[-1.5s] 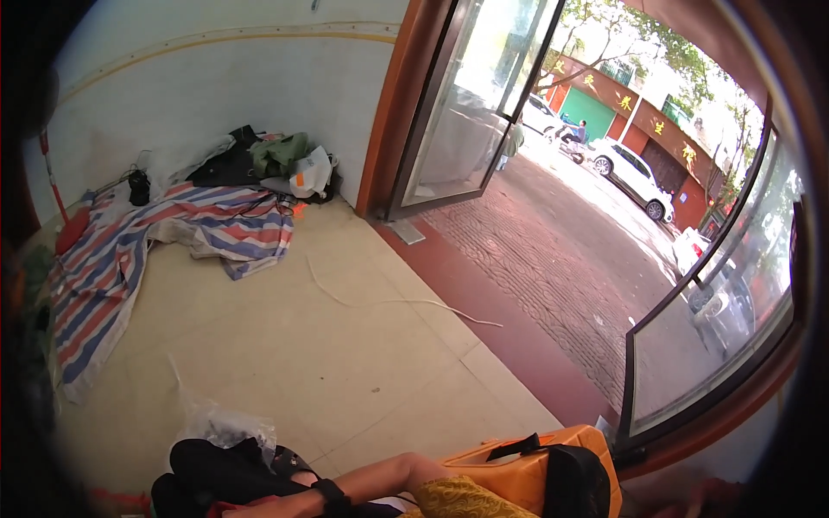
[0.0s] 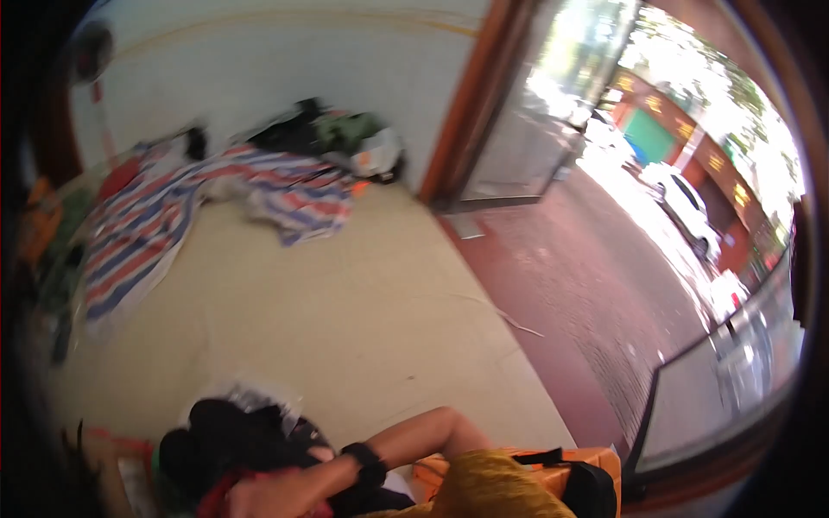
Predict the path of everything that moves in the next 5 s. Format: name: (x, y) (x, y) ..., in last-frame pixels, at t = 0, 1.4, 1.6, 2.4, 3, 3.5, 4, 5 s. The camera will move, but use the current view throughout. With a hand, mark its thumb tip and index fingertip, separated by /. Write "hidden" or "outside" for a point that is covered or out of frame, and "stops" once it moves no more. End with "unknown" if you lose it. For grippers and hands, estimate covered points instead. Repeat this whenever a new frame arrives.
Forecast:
right hand: outside outside outside outside outside outside outside (279, 491)/(290, 498)

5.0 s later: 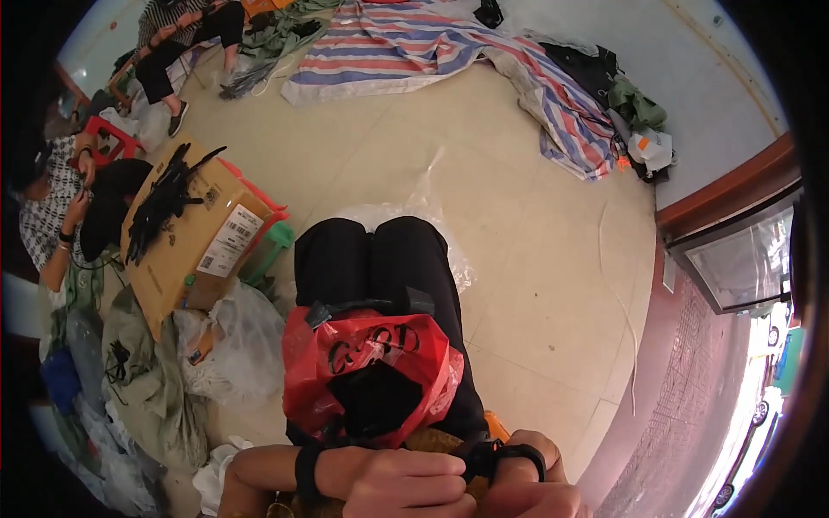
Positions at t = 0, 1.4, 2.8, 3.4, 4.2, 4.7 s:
black strap: hidden hidden (389, 359) (377, 348) (414, 359) (423, 363)
left hand: outside (371, 416)/(373, 408) (354, 401)/(359, 397) (402, 392)/(394, 363) (311, 321)/(310, 315) (177, 243)/(179, 235)
right hand: (505, 399)/(502, 412) (487, 283)/(488, 286) (413, 378)/(399, 348) (402, 378)/(403, 357) (397, 377)/(402, 359) (406, 381)/(420, 365)

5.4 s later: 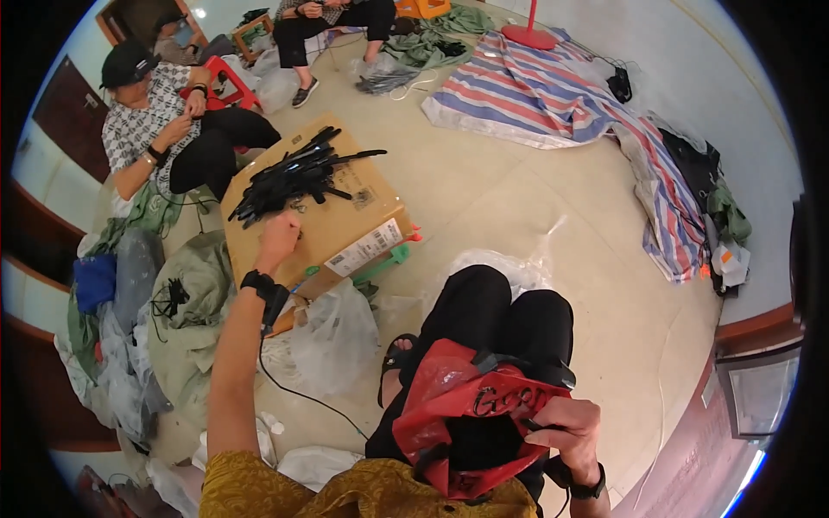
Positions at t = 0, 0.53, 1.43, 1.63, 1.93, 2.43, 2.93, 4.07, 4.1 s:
black strap: (541, 426) (528, 404) (579, 433) (578, 434) (561, 445) (533, 443) (539, 420) (530, 407) (529, 408)
small metal buckle: hidden (453, 309) (566, 429) (568, 429) (547, 442) (525, 434) (539, 421) stops
left hand: (295, 227)/(298, 229) (437, 298)/(441, 293) (563, 420)/(568, 416) (568, 429)/(575, 421) (542, 452)/(553, 433) (520, 435)/(528, 423) (529, 424)/(546, 407) stops
right hand: (527, 439)/(538, 428) (518, 418)/(525, 401) (561, 442)/(571, 415) (566, 443)/(572, 420) (552, 452)/(560, 441) (526, 457)/(533, 433) (537, 433)/(550, 419) stops

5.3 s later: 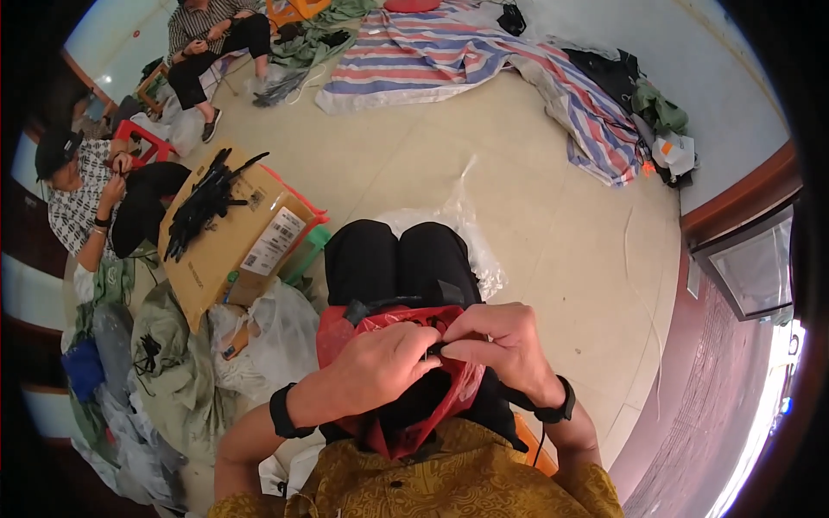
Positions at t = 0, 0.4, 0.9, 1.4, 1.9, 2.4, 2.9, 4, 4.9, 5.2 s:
black strap: (437, 348) (445, 357) (455, 397) (464, 414) (457, 390) (469, 428) (473, 407) (479, 400) (485, 368) (490, 370)
small metal buckle: (429, 351) (432, 373) (436, 398) (439, 424) (445, 433) (451, 442) (454, 414) (466, 401) (482, 366) (487, 366)
left hand: (436, 365)/(434, 342) (434, 364)/(435, 346) (443, 400)/(447, 384) (450, 422)/(457, 402) (442, 394)/(452, 376) (454, 431)/(461, 413) (455, 417)/(475, 392) (473, 413)/(485, 387) (464, 369)/(490, 347) (471, 369)/(494, 346)
right hand: (453, 346)/(458, 339) (443, 366)/(454, 351) (458, 410)/(483, 391) (476, 433)/(484, 400) (460, 399)/(491, 378) (473, 445)/(500, 410) (492, 426)/(489, 408) (501, 420)/(497, 405) (495, 398)/(496, 380) (499, 398)/(500, 379)

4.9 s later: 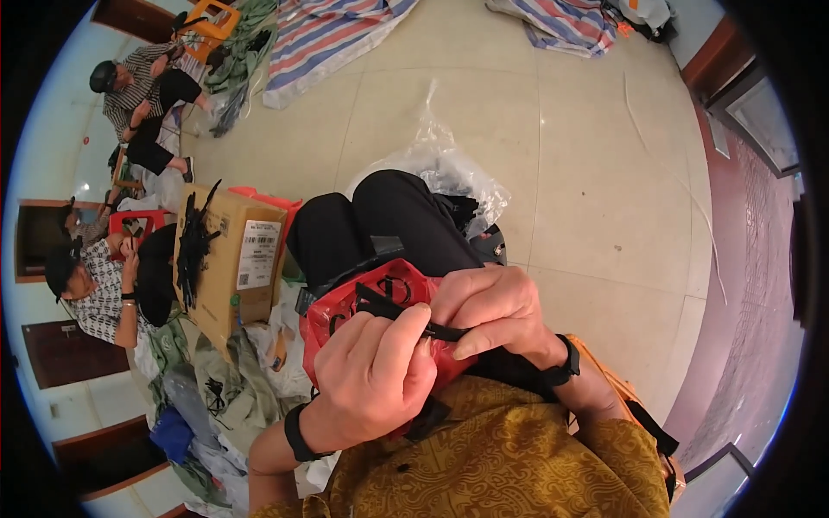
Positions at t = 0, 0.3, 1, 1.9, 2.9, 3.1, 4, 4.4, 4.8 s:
black strap: (435, 330) (442, 330) (443, 329) (448, 324) (450, 317) (447, 317) (446, 319) (438, 322) (437, 316)
small metal buckle: (426, 329) (431, 329) (432, 328) (433, 323) (434, 316) (430, 313) (427, 315) (433, 321) (442, 322)
left hand: (411, 336)/(421, 307) (418, 335)/(426, 304) (424, 333)/(432, 308) (428, 324)/(434, 304) (432, 322)/(432, 302) (429, 318)/(428, 300) (421, 320)/(419, 303) (422, 324)/(425, 311) (432, 325)/(433, 310)
right hand: (459, 364)/(465, 337) (463, 364)/(469, 336) (465, 366)/(470, 337) (462, 361)/(470, 334) (461, 350)/(467, 328) (456, 346)/(466, 324) (448, 314)/(438, 300) (446, 329)/(441, 308) (455, 330)/(449, 309)

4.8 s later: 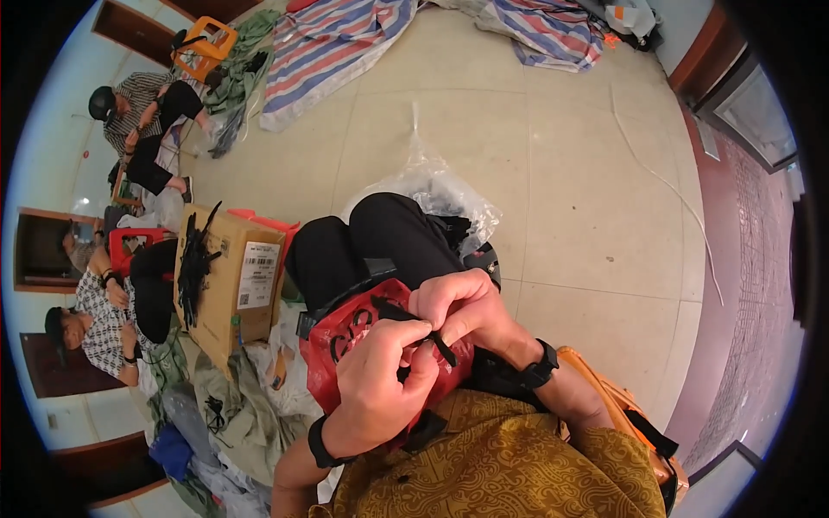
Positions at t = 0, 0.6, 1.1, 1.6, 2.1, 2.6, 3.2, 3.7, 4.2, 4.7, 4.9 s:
black strap: (427, 332) (418, 324) (402, 317) (394, 310) (406, 325) (409, 327) (405, 304) stops
small metal buckle: (431, 337) (435, 337) (423, 342) (411, 347) (411, 344) (413, 344) (414, 349) (412, 349) (408, 345) (417, 350) (415, 349)
left hand: (423, 339)/(423, 325) (427, 337)/(426, 326) (426, 351)/(425, 331) (403, 352)/(396, 327) (412, 356)/(409, 329) (412, 361)/(408, 332) (410, 365)/(401, 335) (410, 365)/(399, 336) (408, 361)/(397, 334) (412, 366)/(401, 337) (414, 367)/(399, 338)
right hand: (444, 344)/(439, 325) (439, 348)/(440, 327) (427, 346)/(431, 330) (410, 359)/(416, 336) (417, 355)/(413, 331) (423, 357)/(422, 334) (422, 362)/(425, 333) (425, 362)/(422, 337) (422, 354)/(420, 333) (431, 358)/(425, 335) (430, 359)/(426, 337)

